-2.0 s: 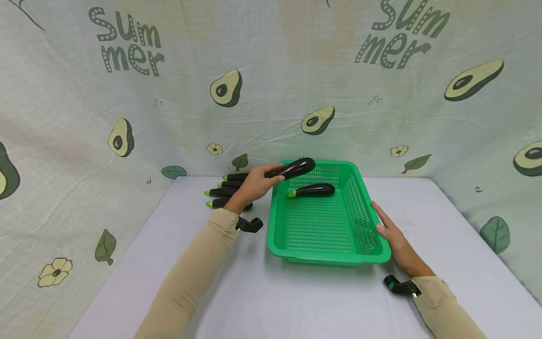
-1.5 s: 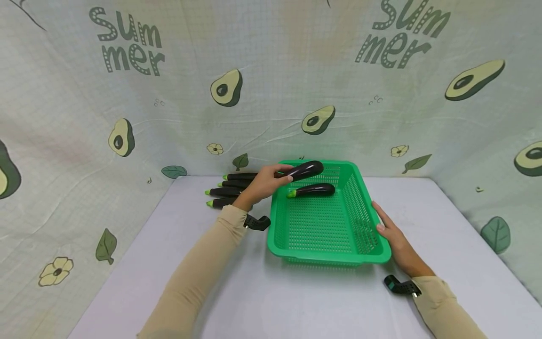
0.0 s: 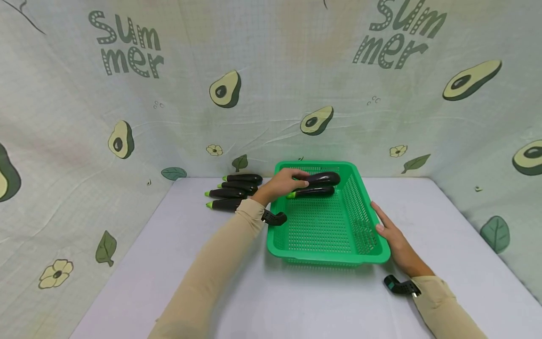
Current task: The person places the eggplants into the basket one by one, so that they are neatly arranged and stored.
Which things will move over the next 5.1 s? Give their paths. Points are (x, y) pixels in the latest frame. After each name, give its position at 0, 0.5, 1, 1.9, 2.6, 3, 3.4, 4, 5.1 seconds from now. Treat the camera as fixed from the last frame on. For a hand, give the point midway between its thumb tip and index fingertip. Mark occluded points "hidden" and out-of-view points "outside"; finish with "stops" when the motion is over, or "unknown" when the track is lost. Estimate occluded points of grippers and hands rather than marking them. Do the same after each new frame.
dark purple eggplant: (318, 180) (319, 181) (322, 182) (319, 189) (313, 192) stops
left hand: (312, 180) (315, 180) (318, 181) (318, 186) (315, 190) (314, 192) (315, 190) (314, 189) (315, 171)

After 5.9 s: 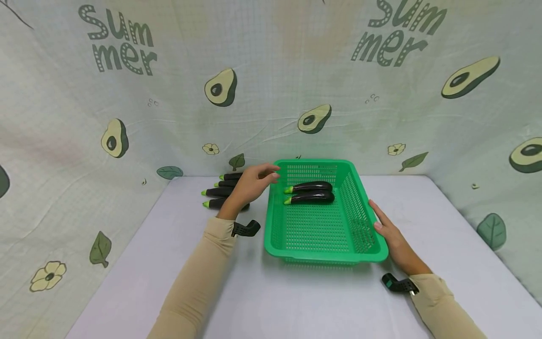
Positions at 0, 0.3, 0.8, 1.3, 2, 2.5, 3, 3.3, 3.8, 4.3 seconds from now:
left hand: (281, 173) (269, 175) (254, 182) (230, 190) (212, 190) (214, 192) (221, 198) (222, 198) (224, 201) (227, 202)

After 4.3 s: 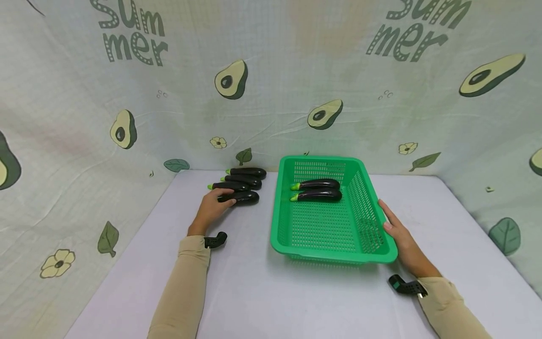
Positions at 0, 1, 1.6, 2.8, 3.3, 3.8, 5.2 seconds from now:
dark purple eggplant: (237, 198) (240, 198) (240, 198) (241, 194) (241, 193) (242, 193) (247, 184)
left hand: (233, 197) (237, 198) (237, 198) (239, 195) (240, 194) (240, 195) (245, 186)

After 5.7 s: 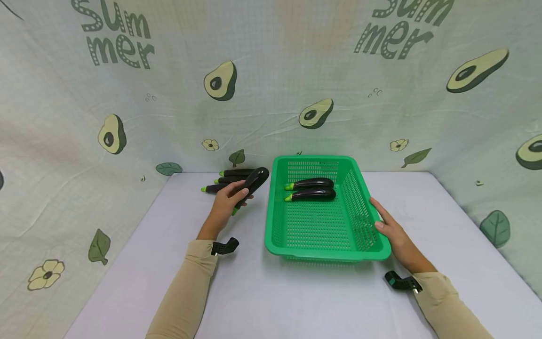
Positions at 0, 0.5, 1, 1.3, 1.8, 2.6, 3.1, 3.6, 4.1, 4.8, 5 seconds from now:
dark purple eggplant: (250, 186) (254, 185) (259, 177) (263, 176) (271, 174) (282, 175) (294, 175) (304, 177) (313, 179) (320, 185) (321, 186)
left hand: (247, 187) (251, 186) (257, 178) (261, 176) (267, 176) (279, 177) (290, 176) (301, 177) (311, 179) (318, 184) (320, 184)

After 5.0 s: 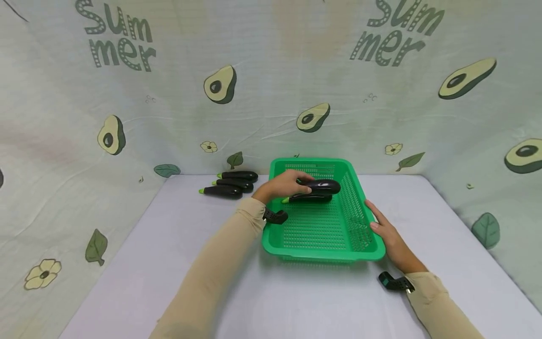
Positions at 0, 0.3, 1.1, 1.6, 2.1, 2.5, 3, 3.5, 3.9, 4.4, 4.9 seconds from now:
dark purple eggplant: (318, 187) (319, 187) (316, 195) (313, 200) (310, 205) stops
left hand: (316, 186) (319, 185) (317, 194) (315, 199) (312, 203) (310, 205) (311, 199) (309, 179) (287, 161) (255, 163) (236, 171)

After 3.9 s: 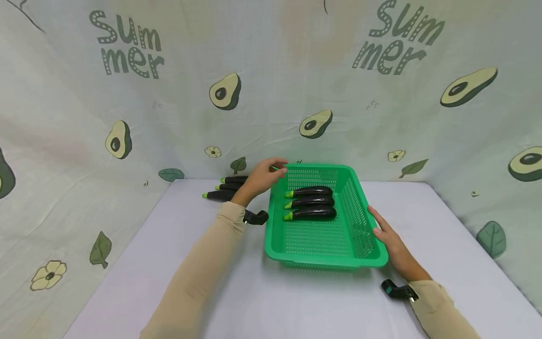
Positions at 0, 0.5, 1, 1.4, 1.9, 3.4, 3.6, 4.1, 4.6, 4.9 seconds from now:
dark purple eggplant: (223, 196) (223, 196) (223, 196) (223, 196) (223, 196) (227, 195) (227, 192) (235, 187) (242, 179) (249, 177)
left hand: (289, 166) (259, 168) (239, 175) (230, 178) (225, 185) (228, 195) (227, 194) (237, 188) (243, 181) (248, 179)

